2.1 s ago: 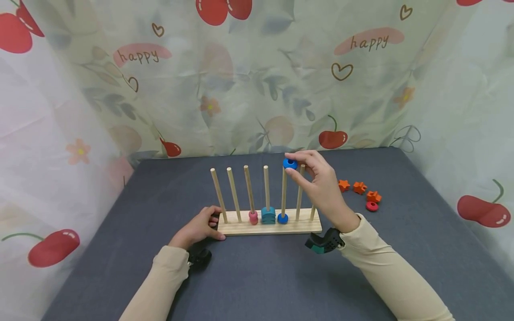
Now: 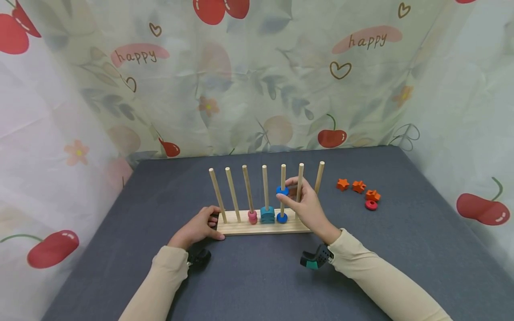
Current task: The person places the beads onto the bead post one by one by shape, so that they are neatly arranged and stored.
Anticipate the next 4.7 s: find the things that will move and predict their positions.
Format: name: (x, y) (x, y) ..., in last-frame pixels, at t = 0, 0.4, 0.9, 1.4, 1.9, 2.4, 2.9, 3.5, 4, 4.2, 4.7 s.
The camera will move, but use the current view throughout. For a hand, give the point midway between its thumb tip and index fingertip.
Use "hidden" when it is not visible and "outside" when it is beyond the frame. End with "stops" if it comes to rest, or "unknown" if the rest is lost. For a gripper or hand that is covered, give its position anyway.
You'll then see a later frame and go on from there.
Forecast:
blue round bead: (282, 192) (283, 204) (282, 212) stops
right hand: (281, 188) (280, 200) (281, 208) (281, 211) (281, 211) (281, 211) (287, 213) (299, 224) (331, 207) (347, 199) (369, 196)

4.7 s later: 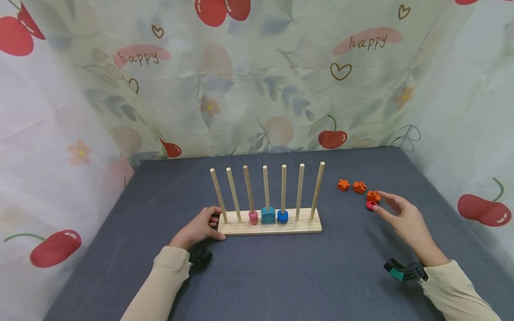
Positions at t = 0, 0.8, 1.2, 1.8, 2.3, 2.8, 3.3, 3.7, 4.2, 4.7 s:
red round bead: (371, 205) (371, 205) (371, 205) (370, 205) (369, 205) (369, 204) (369, 204) (367, 204) (355, 183) (340, 161)
right hand: (370, 197) (371, 209) (371, 210) (369, 213) (369, 213) (365, 204) (362, 203) (357, 202) (347, 182) (335, 161)

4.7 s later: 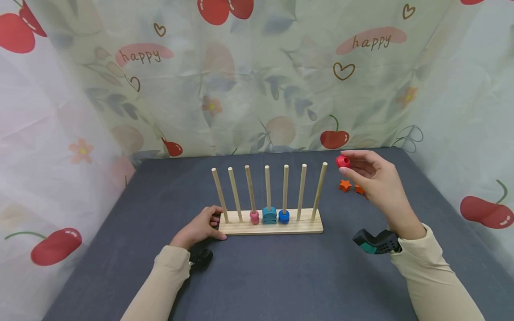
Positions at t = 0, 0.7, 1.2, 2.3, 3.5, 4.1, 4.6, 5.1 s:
red round bead: (343, 161) (301, 156) (288, 163) (285, 185) (284, 211) stops
right hand: (338, 162) (298, 157) (285, 164) (284, 183) (283, 208) (283, 207) (290, 211) (315, 219)

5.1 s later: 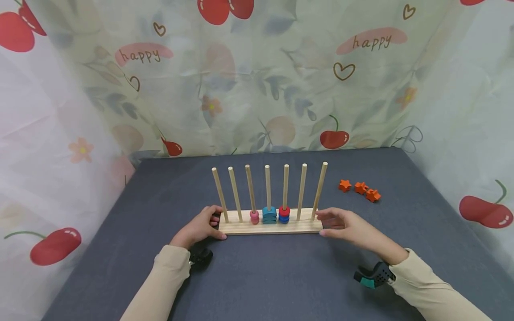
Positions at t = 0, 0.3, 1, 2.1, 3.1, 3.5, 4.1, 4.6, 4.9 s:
orange star bead: (373, 195) (372, 195) (372, 195) (376, 176) (339, 147) (319, 150) (308, 160) (304, 168) (302, 179)
right hand: (315, 219) (346, 190) (366, 185) (366, 171) (338, 148) (317, 149) (306, 159) (302, 168) (301, 178)

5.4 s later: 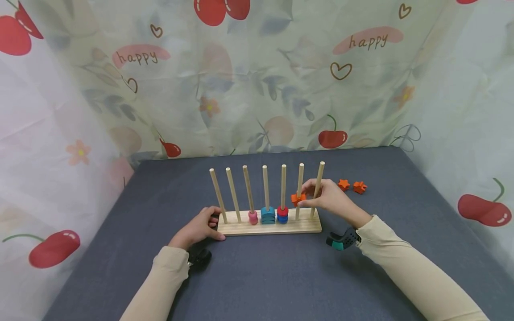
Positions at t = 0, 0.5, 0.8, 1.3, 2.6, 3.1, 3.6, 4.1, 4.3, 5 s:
orange star bead: (299, 199) (297, 217) stops
orange star bead: (360, 187) (360, 187) (360, 187) (360, 187) (359, 186) (361, 183) (355, 162) (345, 149) (340, 146) (306, 156)
right hand: (298, 198) (297, 215) (297, 215) (297, 212) (353, 182) (354, 182) (345, 161) (339, 150) (334, 146) (303, 156)

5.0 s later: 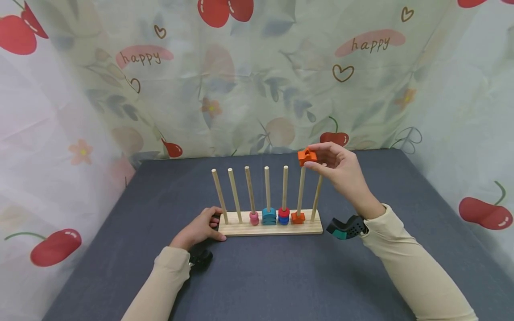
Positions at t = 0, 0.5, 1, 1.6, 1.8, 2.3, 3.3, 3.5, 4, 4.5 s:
orange star bead: (308, 157) (303, 171) (301, 188) (299, 210) stops
right hand: (305, 157) (300, 172) (300, 189) (298, 210) (298, 212) (298, 210) (337, 180) (339, 179) (340, 184) (335, 177)

